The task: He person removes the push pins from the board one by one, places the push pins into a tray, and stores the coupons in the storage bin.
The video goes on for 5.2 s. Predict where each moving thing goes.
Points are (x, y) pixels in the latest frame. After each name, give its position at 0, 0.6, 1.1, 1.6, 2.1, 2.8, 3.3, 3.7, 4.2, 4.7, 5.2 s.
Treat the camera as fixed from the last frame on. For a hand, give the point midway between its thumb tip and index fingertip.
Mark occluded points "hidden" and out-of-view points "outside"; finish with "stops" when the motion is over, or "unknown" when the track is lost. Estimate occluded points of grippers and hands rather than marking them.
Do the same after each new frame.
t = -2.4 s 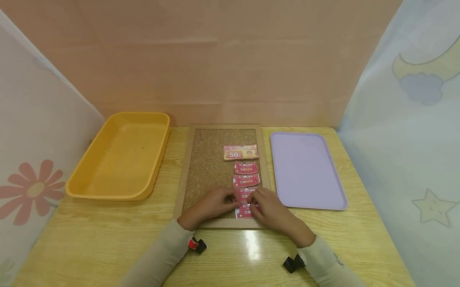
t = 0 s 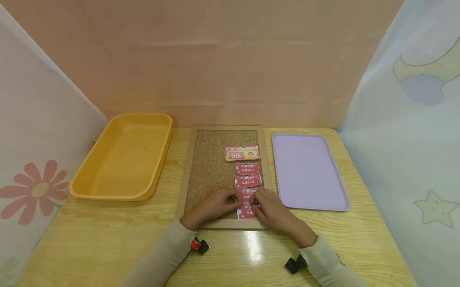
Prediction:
pink coupon: (249, 212) (249, 212) (249, 212) (249, 212) (249, 212) (249, 212) (249, 212) (252, 212) (250, 212) (246, 205) (237, 193)
small metal push pin: (251, 205) (251, 205) (251, 206) (251, 205) (252, 205) (252, 206) (253, 205) (256, 202) (265, 198) (274, 193) (274, 192)
left hand: (244, 207) (244, 208) (244, 208) (244, 208) (244, 208) (244, 208) (244, 208) (244, 208) (243, 206) (239, 200) (229, 189)
right hand: (255, 208) (255, 208) (255, 209) (255, 209) (256, 209) (256, 209) (257, 210) (260, 206) (270, 200) (280, 195) (280, 193)

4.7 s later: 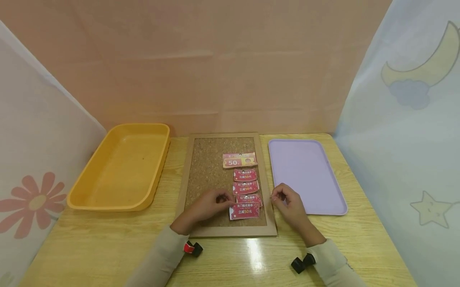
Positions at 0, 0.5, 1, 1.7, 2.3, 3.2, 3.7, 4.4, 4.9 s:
pink coupon: (244, 211) (235, 199) (214, 178) (167, 159) (145, 156) (138, 159) (139, 161) (140, 164) (140, 170)
small metal push pin: (271, 199) (271, 197) (271, 197) (269, 197) (275, 191) stops
left hand: (237, 206) (227, 195) (201, 178) (150, 164) (129, 163) (123, 167) stops
right hand: (277, 200) (277, 198) (276, 198) (276, 199) (282, 195) stops

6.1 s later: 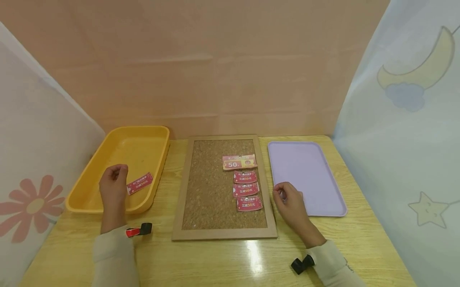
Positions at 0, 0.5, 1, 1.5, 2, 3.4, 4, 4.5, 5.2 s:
left hand: (123, 167) (154, 158) (185, 157) (214, 164) (236, 178) (244, 199) (241, 201) stops
right hand: (278, 193) (271, 191) (260, 188) (257, 184) (255, 185) (250, 198) stops

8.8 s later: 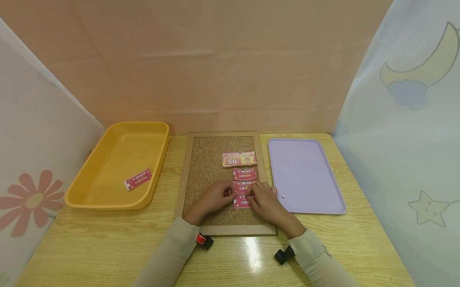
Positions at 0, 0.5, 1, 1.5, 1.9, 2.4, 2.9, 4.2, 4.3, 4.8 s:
pink coupon: (245, 202) (245, 202) (245, 202) (245, 202) (245, 202) (245, 202) (246, 200) (195, 171) (187, 166) (161, 161)
small metal push pin: (246, 196) (246, 196) (245, 197) (243, 197) (243, 196) (245, 195) (259, 186) (277, 184) (279, 184) (283, 183)
left hand: (239, 197) (238, 197) (238, 197) (238, 197) (239, 197) (239, 197) (238, 195) (186, 170) (178, 167) (151, 161)
right hand: (250, 199) (250, 199) (247, 203) (246, 200) (246, 201) (249, 198) (263, 190) (285, 187) (286, 186) (290, 186)

